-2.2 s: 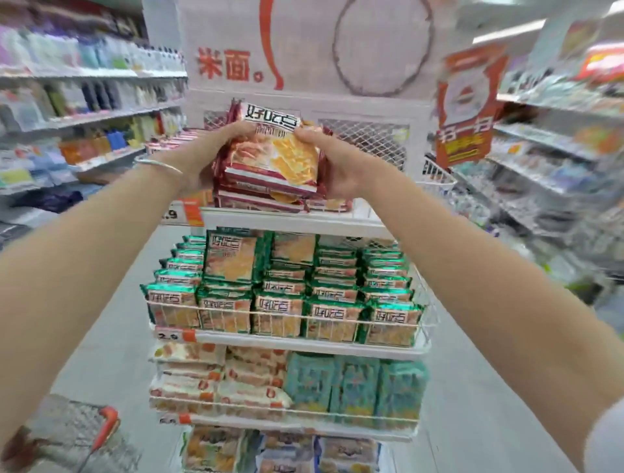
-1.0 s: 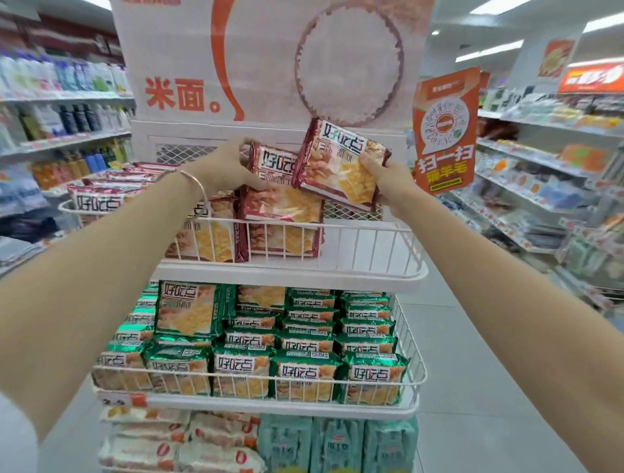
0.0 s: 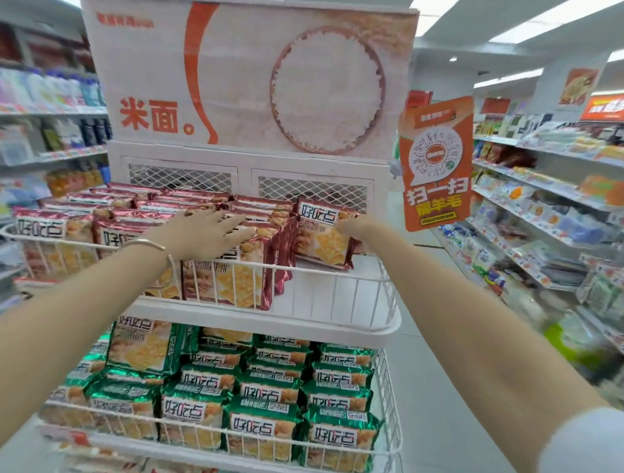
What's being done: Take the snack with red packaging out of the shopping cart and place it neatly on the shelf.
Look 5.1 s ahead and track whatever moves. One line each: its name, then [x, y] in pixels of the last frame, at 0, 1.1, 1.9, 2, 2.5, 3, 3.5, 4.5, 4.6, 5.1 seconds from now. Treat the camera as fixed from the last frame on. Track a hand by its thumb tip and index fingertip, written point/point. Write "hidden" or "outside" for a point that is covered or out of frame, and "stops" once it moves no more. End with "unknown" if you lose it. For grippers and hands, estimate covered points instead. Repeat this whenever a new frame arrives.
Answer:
left hand: [237, 231]/[248, 221] [253, 231]/[242, 217] outside outside outside outside outside outside outside outside
right hand: [335, 225]/[342, 229] [330, 240]/[317, 233] [116, 216]/[137, 200] [60, 241]/[81, 223] outside outside outside outside outside outside

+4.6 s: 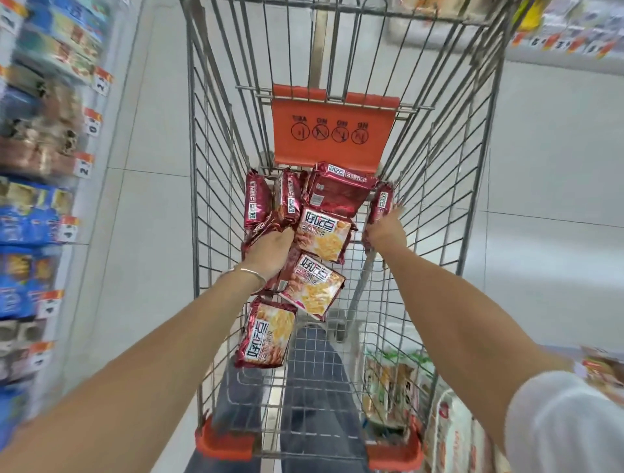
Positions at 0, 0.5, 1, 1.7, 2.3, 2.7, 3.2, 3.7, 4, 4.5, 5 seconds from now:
red cracker packet: [380, 207] [348, 237] [300, 263] [291, 213] [281, 218] [273, 218] [321, 314] hidden hidden hidden hidden
red cracker packet: [313, 285] [313, 285] [313, 285] [313, 285] [315, 283] [358, 238] [362, 254] hidden hidden hidden hidden
left hand: [290, 229]/[289, 253] [281, 214]/[287, 239] [289, 277]/[311, 208] [298, 198]/[268, 202] [282, 213]/[268, 210] [283, 203]/[239, 196] [344, 273]/[316, 254] unknown
right hand: [372, 230]/[391, 219] [374, 277]/[373, 271] [316, 259]/[341, 187] [331, 279]/[332, 276] [319, 292]/[329, 294] [379, 240]/[370, 246] [370, 292]/[361, 270] unknown

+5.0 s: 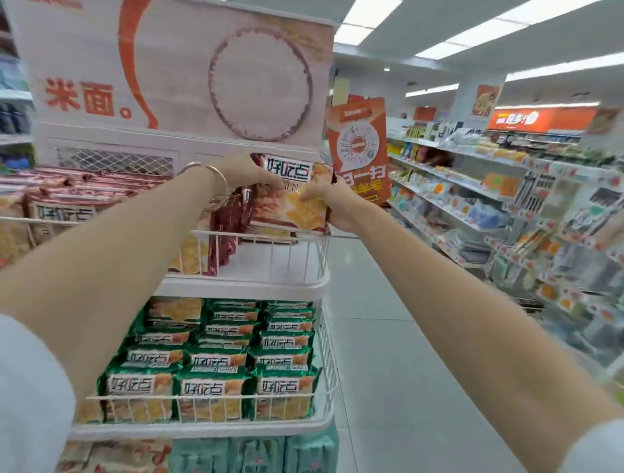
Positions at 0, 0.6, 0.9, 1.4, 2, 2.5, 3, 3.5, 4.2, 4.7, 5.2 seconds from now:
red cracker packet: [229, 218] [271, 200] [269, 201] hidden hidden hidden hidden hidden hidden hidden hidden
red cracker packet: [291, 195] [269, 228] [268, 230] [251, 228] hidden hidden hidden hidden hidden hidden hidden
left hand: [290, 190]/[277, 184] [256, 234]/[253, 201] [255, 230]/[251, 194] [47, 193]/[23, 175] outside outside outside outside outside outside outside
right hand: [293, 205]/[316, 190] [275, 244]/[286, 209] [271, 230]/[297, 194] [135, 192]/[171, 168] outside outside outside outside outside outside outside

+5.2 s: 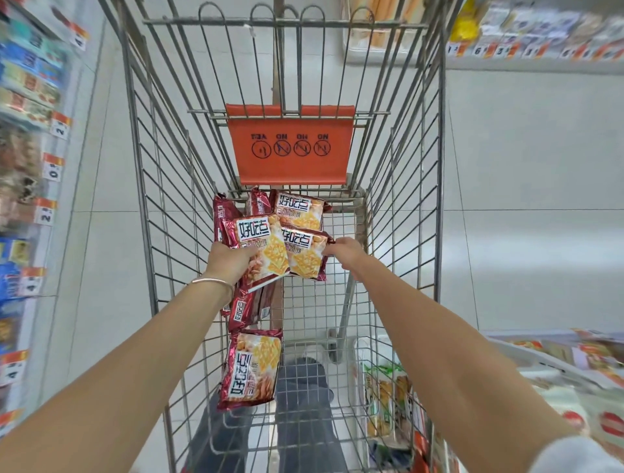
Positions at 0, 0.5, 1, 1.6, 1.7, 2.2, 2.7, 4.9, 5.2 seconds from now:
red cracker packet: [258, 250] [256, 246] [254, 252] [302, 286] [306, 286] [336, 305] hidden hidden hidden
red cracker packet: [304, 253] [299, 257] [331, 230] [314, 235] [318, 233] [374, 248] hidden hidden hidden
left hand: [259, 252]/[248, 248] [252, 247]/[239, 243] [233, 252]/[235, 248] [271, 198]/[302, 244] [295, 195]/[314, 245] [367, 206]/[342, 234] unknown
right hand: [323, 254]/[337, 246] [309, 262]/[315, 255] [349, 202]/[348, 220] [347, 219]/[325, 240] [348, 218]/[325, 238] [444, 234]/[387, 256] unknown

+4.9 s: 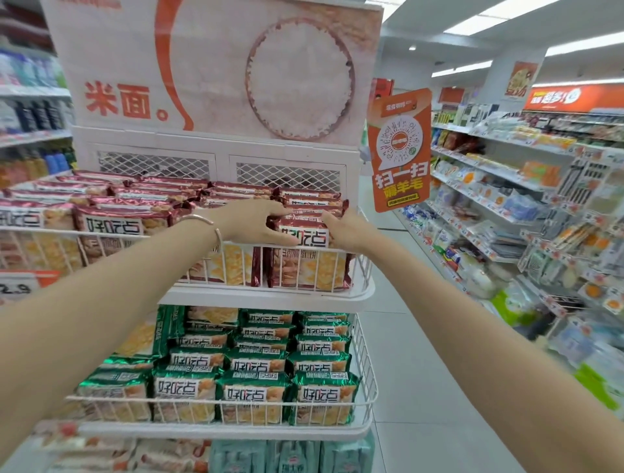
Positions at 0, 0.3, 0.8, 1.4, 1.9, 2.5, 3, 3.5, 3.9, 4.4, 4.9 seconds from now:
red cracker packet: [310, 256] [302, 253] [301, 252] [298, 252] [297, 254] [288, 254] stops
left hand: [300, 242]/[293, 209] [299, 239]/[290, 202] [301, 235]/[291, 208] [296, 236]/[285, 203] [293, 237]/[286, 212] [1, 342]/[7, 322] outside outside outside outside outside
right hand: [315, 212]/[328, 225] [319, 214]/[317, 231] [328, 190]/[322, 223] [331, 173]/[317, 209] [309, 212]/[313, 233] [98, 314]/[107, 283] outside outside outside outside outside

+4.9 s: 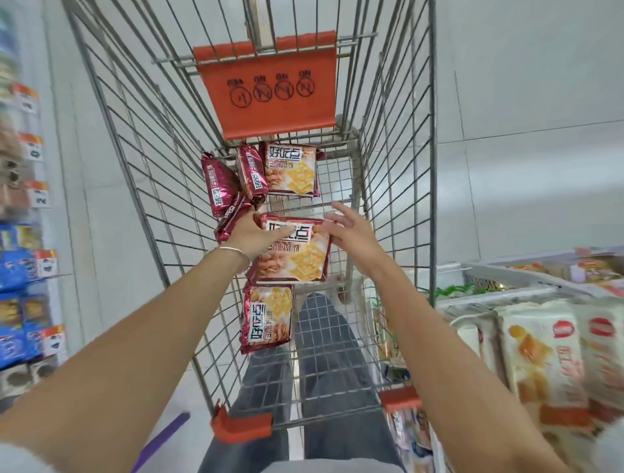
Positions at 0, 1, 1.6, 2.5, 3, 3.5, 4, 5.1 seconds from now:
red cracker packet: [293, 250] [259, 205] [286, 249] hidden hidden hidden hidden hidden
red cracker packet: [267, 316] [297, 271] [291, 203] hidden hidden hidden hidden hidden
left hand: [295, 226]/[263, 218] [247, 168]/[235, 199] [261, 134]/[265, 178] unknown
right hand: [324, 226]/[330, 206] [300, 260]/[304, 257] [297, 181]/[294, 198] unknown

